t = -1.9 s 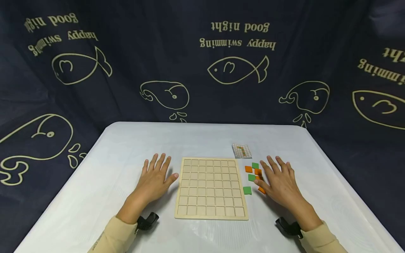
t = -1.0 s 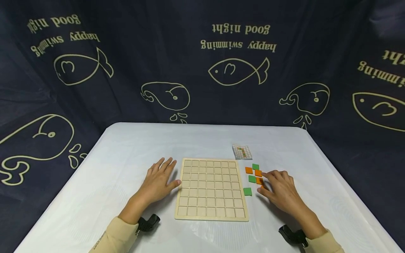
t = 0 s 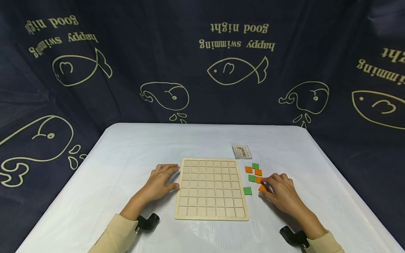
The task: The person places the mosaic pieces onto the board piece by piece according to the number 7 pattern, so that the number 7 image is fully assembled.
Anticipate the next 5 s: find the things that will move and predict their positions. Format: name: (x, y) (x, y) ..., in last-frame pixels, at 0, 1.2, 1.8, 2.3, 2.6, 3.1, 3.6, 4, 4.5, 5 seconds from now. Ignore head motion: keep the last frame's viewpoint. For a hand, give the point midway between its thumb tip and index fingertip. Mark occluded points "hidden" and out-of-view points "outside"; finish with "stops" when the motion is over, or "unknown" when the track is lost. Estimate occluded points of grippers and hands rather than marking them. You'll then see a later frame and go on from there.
orange square mosaic tile: (263, 188) (263, 188) (264, 189) (264, 189) (263, 189) (262, 188) (255, 184) (246, 180) (235, 177) (226, 174)
left hand: (179, 177) (182, 183) stops
right hand: (263, 188) (265, 192) (266, 192) (267, 192) (267, 192) (265, 191) (258, 187) (248, 183) (237, 179) (228, 176)

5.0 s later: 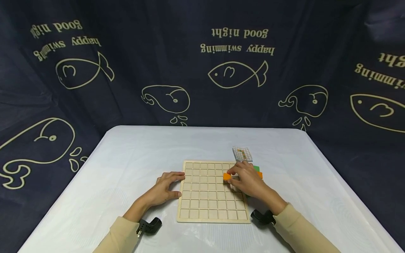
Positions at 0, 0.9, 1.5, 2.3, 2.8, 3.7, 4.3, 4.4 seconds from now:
orange square mosaic tile: (227, 176) (217, 173) (214, 172) (209, 171) (208, 169) (206, 169) stops
right hand: (229, 178) (219, 175) (216, 174) (210, 172) (209, 171) (206, 171) stops

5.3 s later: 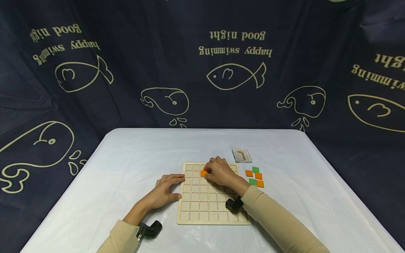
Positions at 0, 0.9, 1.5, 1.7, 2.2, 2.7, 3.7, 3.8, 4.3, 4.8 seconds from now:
right hand: (204, 175) (204, 175) (204, 175) (204, 175) (206, 172) (210, 171) (222, 172) (224, 172) (231, 176) (237, 178)

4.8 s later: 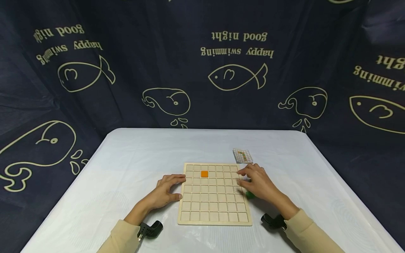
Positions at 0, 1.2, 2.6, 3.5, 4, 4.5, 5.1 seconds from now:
right hand: (238, 179) (250, 189) (253, 197) (254, 198) (254, 198) (255, 197) (249, 191)

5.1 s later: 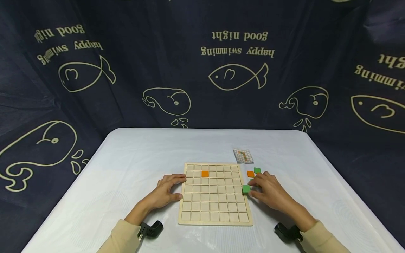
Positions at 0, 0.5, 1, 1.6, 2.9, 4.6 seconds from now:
green square mosaic tile: (246, 189) (239, 184) (231, 180) (223, 176) (215, 173) (213, 174)
right hand: (250, 191) (243, 186) (234, 182) (225, 178) (217, 174) (215, 176)

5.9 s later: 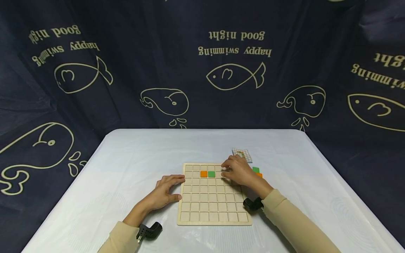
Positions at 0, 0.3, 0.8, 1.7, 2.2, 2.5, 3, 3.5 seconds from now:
right hand: (222, 172) (229, 170) (239, 171) (247, 173) (249, 174) stops

